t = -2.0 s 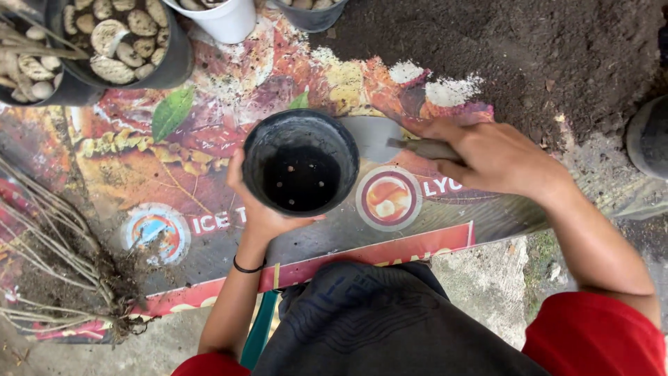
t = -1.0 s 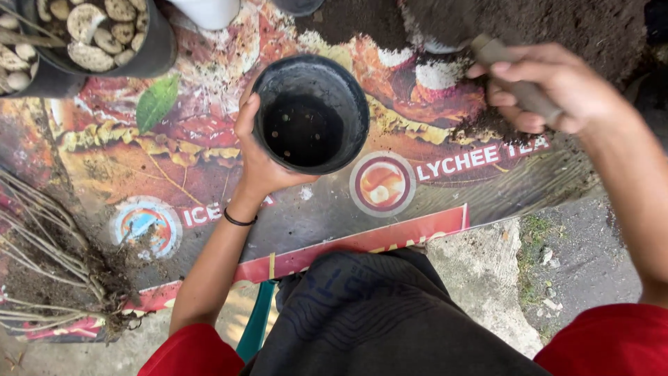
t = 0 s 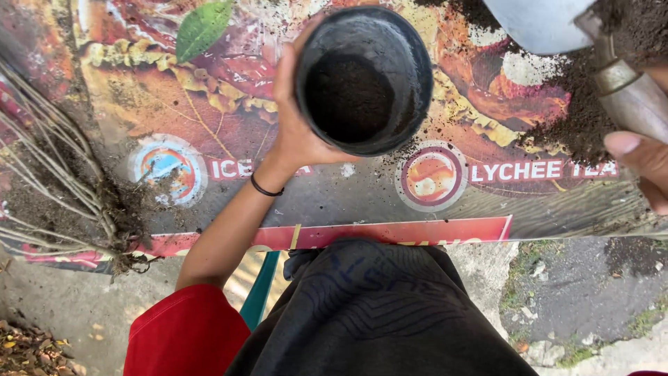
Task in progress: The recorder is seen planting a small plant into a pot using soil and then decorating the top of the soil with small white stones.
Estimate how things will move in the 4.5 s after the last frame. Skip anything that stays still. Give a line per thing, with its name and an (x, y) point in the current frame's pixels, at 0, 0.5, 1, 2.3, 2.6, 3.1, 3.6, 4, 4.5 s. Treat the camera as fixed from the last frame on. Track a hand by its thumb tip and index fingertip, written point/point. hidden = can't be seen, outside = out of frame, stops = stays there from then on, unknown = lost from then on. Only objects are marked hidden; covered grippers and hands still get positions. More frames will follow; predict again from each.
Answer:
black plastic pot: (363, 81) (256, 35) (240, 28) (334, 57) (339, 75) (342, 78) (361, 75) (363, 88) (380, 72)
metal trowel with wooden handle: (600, 47) (428, 219) (359, 193) (574, 22) (524, 75) (526, 96) (575, 11) (566, 52) (554, 68)
left hand: (377, 156)/(286, 48) (314, 99)/(148, 29) (304, 92)/(121, 23) (351, 136)/(246, 33) (355, 145)/(257, 51) (359, 137)/(288, 68) (367, 128)/(308, 72) (360, 142)/(313, 94) (366, 123)/(324, 106)
right hand: (613, 140)/(627, 112) (468, 244)/(441, 247) (391, 209)/(374, 211) (570, 82)/(565, 35) (515, 171)/(523, 93) (528, 169)/(525, 126) (586, 41)/(571, 30) (528, 113)/(554, 75) (517, 121)/(539, 86)

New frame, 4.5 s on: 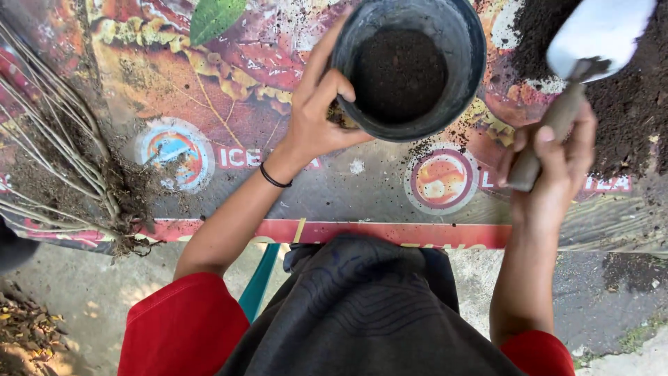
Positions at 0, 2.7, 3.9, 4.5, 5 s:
black plastic pot: (408, 67) (367, 84) stops
metal trowel with wooden handle: (577, 79) hidden (598, 83) (600, 79) (595, 85)
small bare-root plant: hidden hidden (352, 61) (365, 58) (369, 67)
right hand: (537, 128)/(559, 96) (573, 129)/(571, 143) (545, 143)/(591, 103) stops

